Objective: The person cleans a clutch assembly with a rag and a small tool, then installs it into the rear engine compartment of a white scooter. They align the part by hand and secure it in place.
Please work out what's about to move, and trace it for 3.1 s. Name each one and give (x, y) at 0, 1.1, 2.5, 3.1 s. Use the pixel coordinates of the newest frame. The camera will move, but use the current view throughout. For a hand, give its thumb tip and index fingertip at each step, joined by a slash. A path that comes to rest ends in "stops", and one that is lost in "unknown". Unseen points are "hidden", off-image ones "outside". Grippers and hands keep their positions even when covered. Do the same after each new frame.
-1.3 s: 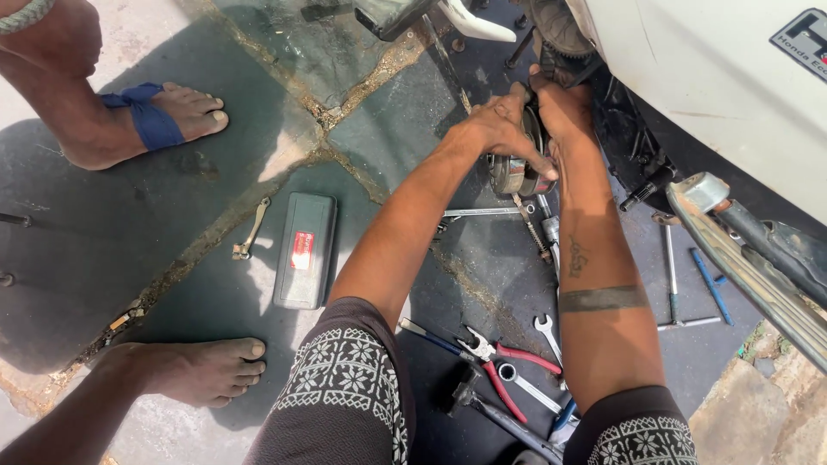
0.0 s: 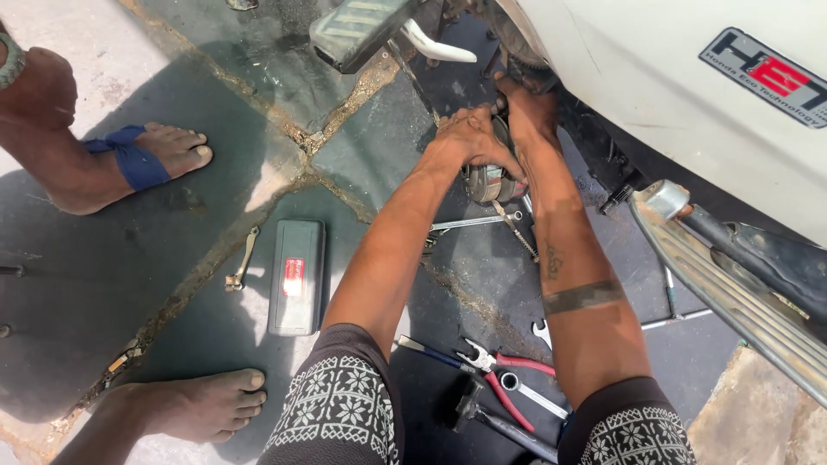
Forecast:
round metal clutch assembly: (492, 165) (482, 161) (497, 195) (485, 246)
left hand: (519, 182)/(486, 117) (513, 169)/(480, 111) (525, 195)/(484, 127) (508, 208)/(487, 176)
right hand: (494, 78)/(499, 88) (503, 63)/(509, 90) (524, 164)/(524, 156) (552, 250)/(511, 227)

